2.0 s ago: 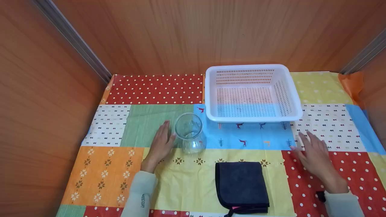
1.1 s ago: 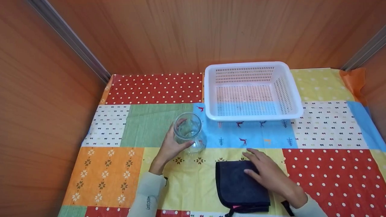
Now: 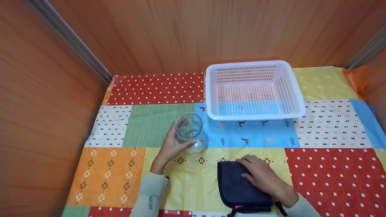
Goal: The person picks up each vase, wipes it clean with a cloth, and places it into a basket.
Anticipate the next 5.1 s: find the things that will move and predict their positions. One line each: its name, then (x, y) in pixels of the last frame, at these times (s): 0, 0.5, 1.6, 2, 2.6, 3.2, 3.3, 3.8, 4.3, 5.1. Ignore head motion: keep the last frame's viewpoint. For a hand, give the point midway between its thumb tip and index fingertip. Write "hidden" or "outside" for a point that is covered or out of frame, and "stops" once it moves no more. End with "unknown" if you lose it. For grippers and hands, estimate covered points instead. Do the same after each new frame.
dark gray cloth: (244, 186) (244, 186) (244, 182) (242, 165) (235, 144) (219, 137) (218, 137) (214, 137) (212, 138) (211, 139)
right hand: (236, 167) (236, 168) (238, 167) (244, 155) (241, 137) (221, 135) (217, 134) (207, 134) (206, 134) (203, 134)

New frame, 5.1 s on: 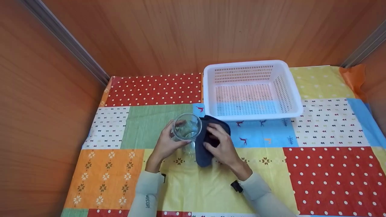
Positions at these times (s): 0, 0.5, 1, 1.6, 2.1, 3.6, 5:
clear glass vase: (189, 134) (189, 134) (189, 134) (189, 138) (191, 143) (213, 145) (223, 146)
dark gray cloth: (209, 139) (207, 140) (207, 139) (205, 143) (207, 148) (228, 154) (237, 157)
left hand: (185, 131) (185, 131) (185, 132) (184, 135) (188, 140) (210, 142) (221, 143)
right hand: (201, 134) (201, 133) (200, 132) (200, 136) (203, 140) (226, 145) (237, 148)

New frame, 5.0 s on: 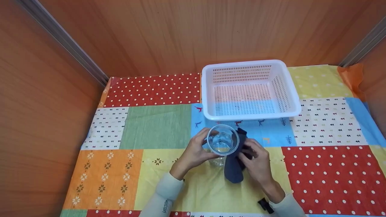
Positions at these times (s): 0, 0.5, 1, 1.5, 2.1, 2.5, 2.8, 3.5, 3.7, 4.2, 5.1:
dark gray cloth: (236, 156) (236, 157) (237, 155) (239, 154) (239, 156) (243, 158) (245, 160) (242, 158) (241, 157) (239, 157) (242, 159)
right hand: (235, 148) (235, 151) (236, 149) (237, 147) (237, 149) (237, 154) (238, 157) (236, 153) (236, 151) (237, 150) (237, 155)

